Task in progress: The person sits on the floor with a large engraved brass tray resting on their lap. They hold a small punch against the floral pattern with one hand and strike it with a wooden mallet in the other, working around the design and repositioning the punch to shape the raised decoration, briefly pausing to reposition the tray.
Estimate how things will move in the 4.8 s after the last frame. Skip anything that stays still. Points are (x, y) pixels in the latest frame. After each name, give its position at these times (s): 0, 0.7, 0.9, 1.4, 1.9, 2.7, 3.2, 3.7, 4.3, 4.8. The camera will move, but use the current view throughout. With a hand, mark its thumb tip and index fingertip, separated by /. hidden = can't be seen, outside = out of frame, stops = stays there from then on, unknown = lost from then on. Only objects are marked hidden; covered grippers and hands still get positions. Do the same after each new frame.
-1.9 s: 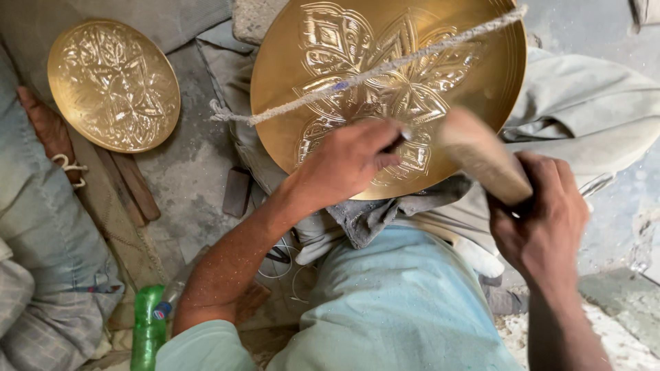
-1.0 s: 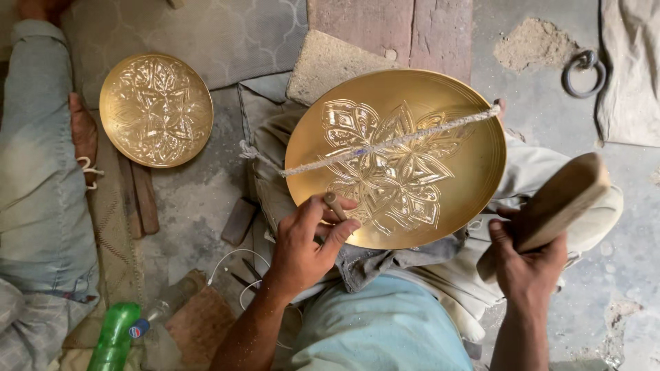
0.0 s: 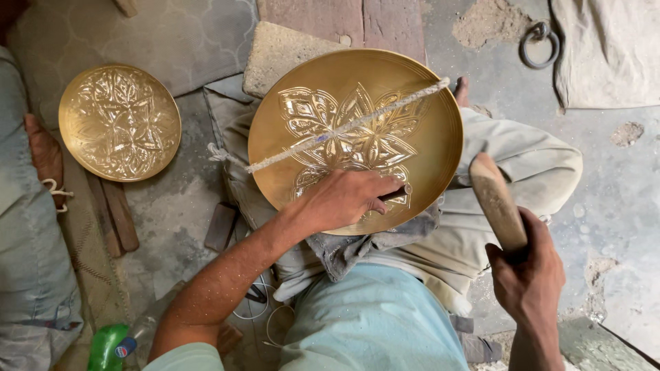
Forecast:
wooden mallet stick: (502, 211) (474, 204) (473, 187) (452, 175) (438, 168) (459, 182) (452, 169) (448, 170) (501, 218) (491, 232)
small metal punch: (395, 193) (388, 194) (366, 183) (341, 198) (345, 201) (372, 188) (356, 189) (360, 189) (403, 199) (406, 207)
left hand: (379, 202)/(398, 186) (380, 205)/(397, 190) (372, 199)/(369, 179) (362, 196)/(346, 192) (363, 199)/(351, 191) (377, 205)/(372, 178) (372, 201)/(358, 187) (376, 199)/(362, 192) (390, 213)/(406, 192) (384, 209)/(410, 201)
right hand: (490, 250)/(518, 218) (493, 232)/(503, 196) (486, 193)/(479, 159) (468, 174)/(452, 153) (448, 161)/(426, 144) (493, 203)/(491, 179) (484, 194)/(479, 148) (489, 189)/(473, 157) (499, 238)/(516, 211) (488, 249)/(499, 227)

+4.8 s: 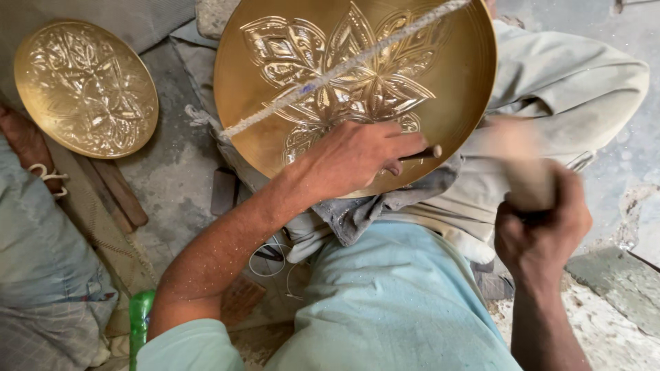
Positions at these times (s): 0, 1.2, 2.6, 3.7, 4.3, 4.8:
wooden mallet stick: (526, 173) (508, 76) (447, 94) (447, 90) (428, 77) (456, 110)
small metal punch: (422, 155) (358, 139) (355, 135) (350, 136) (352, 141) (350, 145)
left hand: (395, 160)/(426, 147) (371, 153)/(356, 130) (373, 152)/(355, 131) (369, 150)/(350, 125) (369, 153)/(352, 134) (368, 153)/(347, 127)
right hand: (521, 194)/(538, 167) (500, 128)/(514, 45) (499, 108)/(464, 61) (511, 98)/(485, 44) (490, 112)/(464, 34) (496, 113)/(466, 76)

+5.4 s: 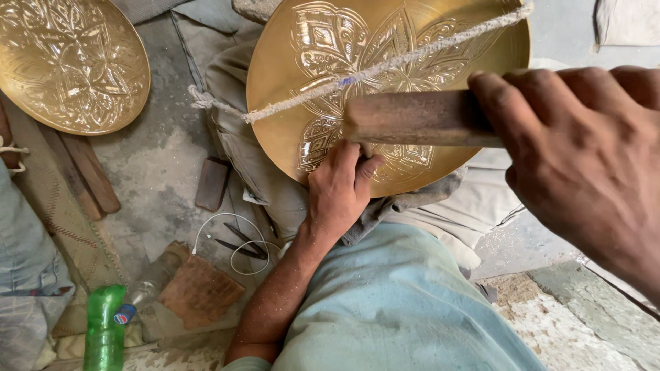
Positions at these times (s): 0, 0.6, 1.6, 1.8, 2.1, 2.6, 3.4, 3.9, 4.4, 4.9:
wooden mallet stick: (480, 120) (464, 104) (578, 116) (530, 167) (531, 164) (538, 164) (506, 195) (520, 200) (519, 203) (528, 199)
small metal punch: (366, 150) (363, 144) (371, 142) (446, 124) (409, 131) (407, 152) (425, 173) (423, 177) stops
left hand: (383, 157)/(366, 147) (381, 157)/(365, 142) (381, 177)/(379, 148) (449, 118)/(428, 103) (397, 153)/(396, 128) (403, 177)/(412, 141) (398, 179)/(417, 170) stops
right hand: (507, 130)/(487, 57) (504, 126)/(495, 65) (529, 178)/(564, 154) (502, 193)/(523, 168) (499, 191)/(519, 166) (512, 200)/(541, 169) (508, 219)/(525, 192) (492, 221)/(513, 201) (483, 225)/(504, 203) (491, 225)/(514, 202)

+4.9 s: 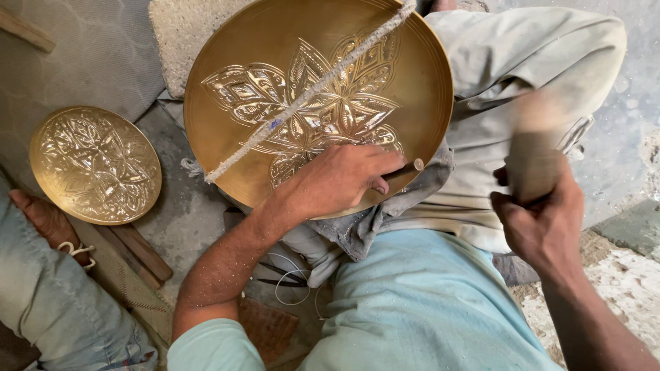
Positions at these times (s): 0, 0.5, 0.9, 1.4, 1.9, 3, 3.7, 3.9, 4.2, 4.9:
wooden mallet stick: (534, 155) (552, 146) (510, 163) (503, 185) (475, 142) (519, 110) (542, 130) (546, 119) (538, 109) (517, 123)
small metal punch: (404, 170) (405, 172) (402, 170) (394, 171) (398, 165) (321, 152) (363, 138) (387, 137) (408, 139) (408, 144)
left hand: (380, 183)/(403, 165) (380, 186)/(398, 166) (379, 185)/(392, 167) (379, 184)/(386, 168) (375, 180)/(394, 159) (337, 166)/(326, 141) (374, 154)/(363, 126) (394, 157)/(387, 123) (404, 162)/(407, 126) (391, 158)/(410, 134)
right hand: (502, 194)/(520, 161) (504, 198)/(524, 162) (503, 205)/(506, 171) (517, 211)/(506, 171) (437, 170)/(469, 143) (492, 88)/(510, 84) (504, 154)/(527, 129) (515, 164)/(538, 120) (533, 155)/(560, 101) (544, 156)/(552, 110)

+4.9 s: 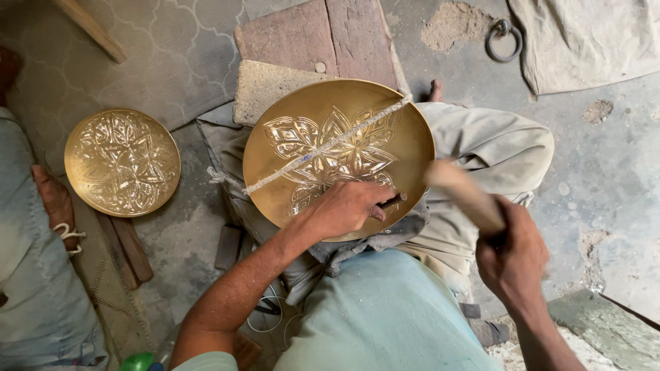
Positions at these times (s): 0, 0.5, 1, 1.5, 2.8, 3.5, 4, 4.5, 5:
wooden mallet stick: (472, 202) (466, 207) (503, 192) (497, 202) (476, 220) (480, 192) (475, 216) (472, 218) (466, 186)
small metal punch: (392, 201) (387, 203) (389, 201) (387, 203) (376, 202) (375, 200) (376, 200) (375, 201) (371, 202)
left hand: (377, 209)/(394, 193) (378, 215)/(387, 197) (378, 214)/(388, 196) (378, 214)/(390, 196) (374, 213)/(377, 196) (362, 212)/(375, 193) (365, 211)/(372, 196) (360, 212)/(375, 197) (354, 209)/(373, 195)
right hand: (489, 230)/(495, 197) (485, 237)/(488, 202) (481, 229)/(501, 200) (477, 237)/(492, 205) (489, 234)/(486, 203) (476, 223)/(492, 190) (475, 222)/(468, 192) (477, 234)/(467, 197) (466, 222)/(477, 184)

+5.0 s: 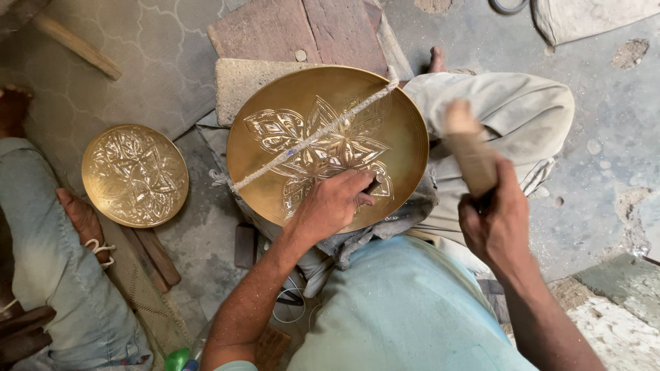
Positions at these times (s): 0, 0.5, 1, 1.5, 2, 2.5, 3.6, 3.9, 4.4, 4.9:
wooden mallet stick: (472, 157) (461, 164) (472, 175) (475, 177) (499, 138) (490, 135) (465, 142) (469, 132) (465, 164) (460, 159)
small metal punch: (371, 185) (373, 184) (369, 185) (369, 182) (366, 185) (365, 181) (358, 181) (358, 183) stops
left hand: (355, 196)/(373, 178) (356, 196)/(373, 180) (362, 195)/(368, 177) (357, 195)/(368, 179) (353, 196)/(366, 177) (363, 194)/(362, 178) (365, 195)/(357, 177) (365, 197)/(357, 176) (362, 197)/(353, 181) (362, 197)/(353, 181)
right hand: (475, 196)/(484, 152) (483, 201)/(484, 156) (486, 185)/(474, 147) (487, 187)/(473, 150) (471, 184)/(504, 149) (477, 179)/(502, 143) (473, 169)/(463, 132) (470, 174)/(488, 129) (469, 162)/(452, 136) (467, 163)/(450, 127)

